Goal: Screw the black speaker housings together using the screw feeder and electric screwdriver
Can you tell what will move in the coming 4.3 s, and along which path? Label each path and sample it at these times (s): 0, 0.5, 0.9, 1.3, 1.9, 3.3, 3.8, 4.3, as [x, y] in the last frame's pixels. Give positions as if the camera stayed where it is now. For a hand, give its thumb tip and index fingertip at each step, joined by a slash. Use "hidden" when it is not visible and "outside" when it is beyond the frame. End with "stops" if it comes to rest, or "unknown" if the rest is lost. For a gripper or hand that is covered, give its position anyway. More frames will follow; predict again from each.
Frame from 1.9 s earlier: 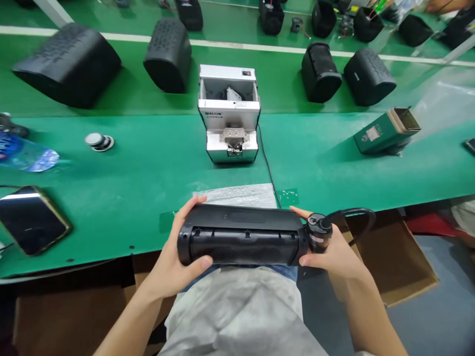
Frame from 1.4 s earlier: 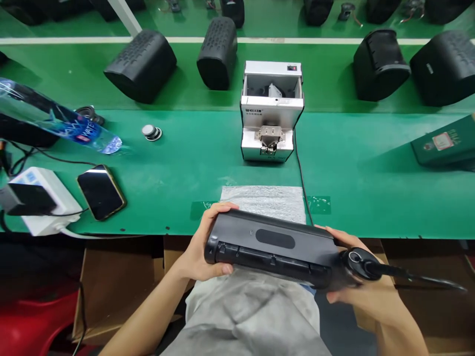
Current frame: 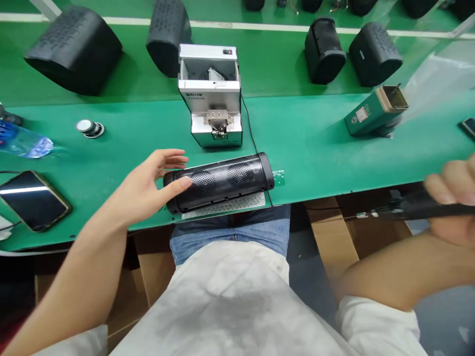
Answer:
black cylindrical speaker housing: [220, 183] [221, 183] [223, 183] [229, 184] [235, 202] [219, 202] [220, 194] [225, 192]
black corded electric screwdriver: [329, 176] [288, 183] [289, 185] [291, 185] [307, 197] [285, 190] [318, 192] hidden
left hand: [199, 181]/[187, 156] [231, 196]/[224, 159] [234, 186]/[227, 164] [233, 212]/[237, 172] [198, 227]/[186, 176] [189, 208]/[187, 182] [178, 192]/[185, 171] [198, 211]/[180, 165]

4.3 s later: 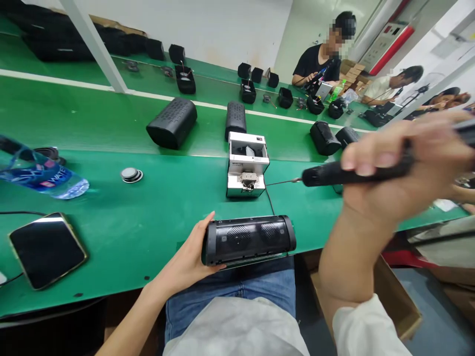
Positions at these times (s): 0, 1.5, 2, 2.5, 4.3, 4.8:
black corded electric screwdriver: [393, 164] hidden [192, 183] [162, 187] hidden hidden
left hand: [220, 259]/[214, 213] [233, 269]/[220, 214] [232, 269]/[221, 215] [230, 266]/[223, 222] [232, 268]/[223, 223] [217, 254]/[219, 230]

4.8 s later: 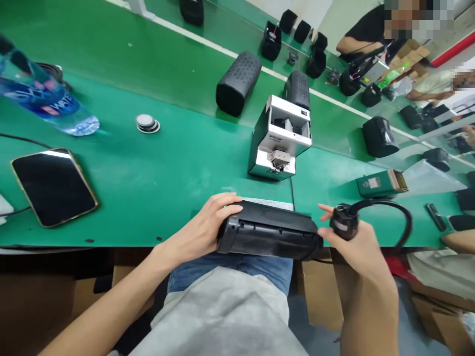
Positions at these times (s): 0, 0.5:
left hand: [234, 231]/[246, 209] [236, 273]/[235, 204]

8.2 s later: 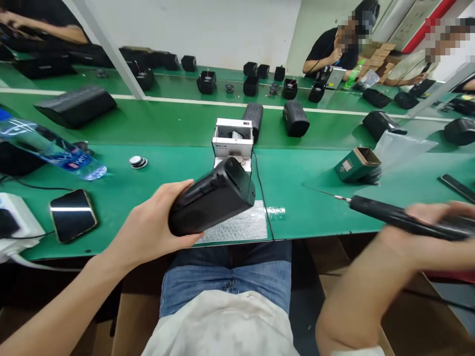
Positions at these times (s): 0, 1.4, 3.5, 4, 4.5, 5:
black cylindrical speaker housing: [212, 198] [216, 215] [230, 205] [226, 208] stops
black corded electric screwdriver: hidden [470, 145] [473, 197] [363, 90] [233, 50] [212, 44]
left hand: [201, 229]/[192, 184] [203, 236]/[201, 197] [219, 220]/[236, 193] [206, 227]/[209, 181] [205, 230]/[196, 184] [208, 231]/[196, 184]

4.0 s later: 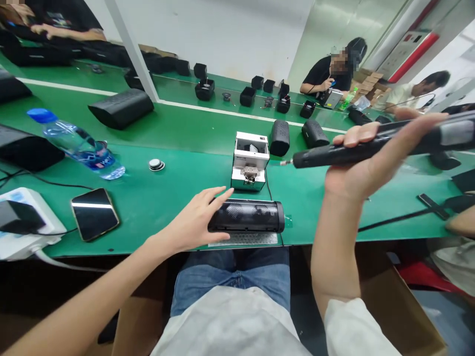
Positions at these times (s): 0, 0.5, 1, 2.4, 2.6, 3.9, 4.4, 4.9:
black corded electric screwdriver: [382, 144] [285, 99] [274, 96] [230, 143] [173, 134] [160, 137] [174, 140] [207, 120]
left hand: [226, 234]/[233, 191] [222, 236]/[217, 192] [225, 237]/[217, 192] [227, 239]/[218, 194] [225, 239]/[217, 193] [225, 237]/[222, 197] [226, 233]/[225, 204] [224, 236]/[222, 201]
right hand: [423, 107]/[397, 117] [257, 83]/[266, 110] [258, 83]/[271, 91] [198, 94]/[262, 126] [150, 97]/[186, 125] [144, 120]/[172, 138] [154, 135]/[192, 146] [183, 98]/[227, 115]

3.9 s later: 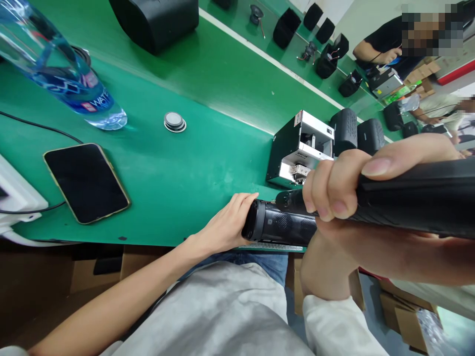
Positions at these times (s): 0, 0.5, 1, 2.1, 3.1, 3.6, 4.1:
black corded electric screwdriver: hidden [383, 190] hidden outside outside outside [462, 208]

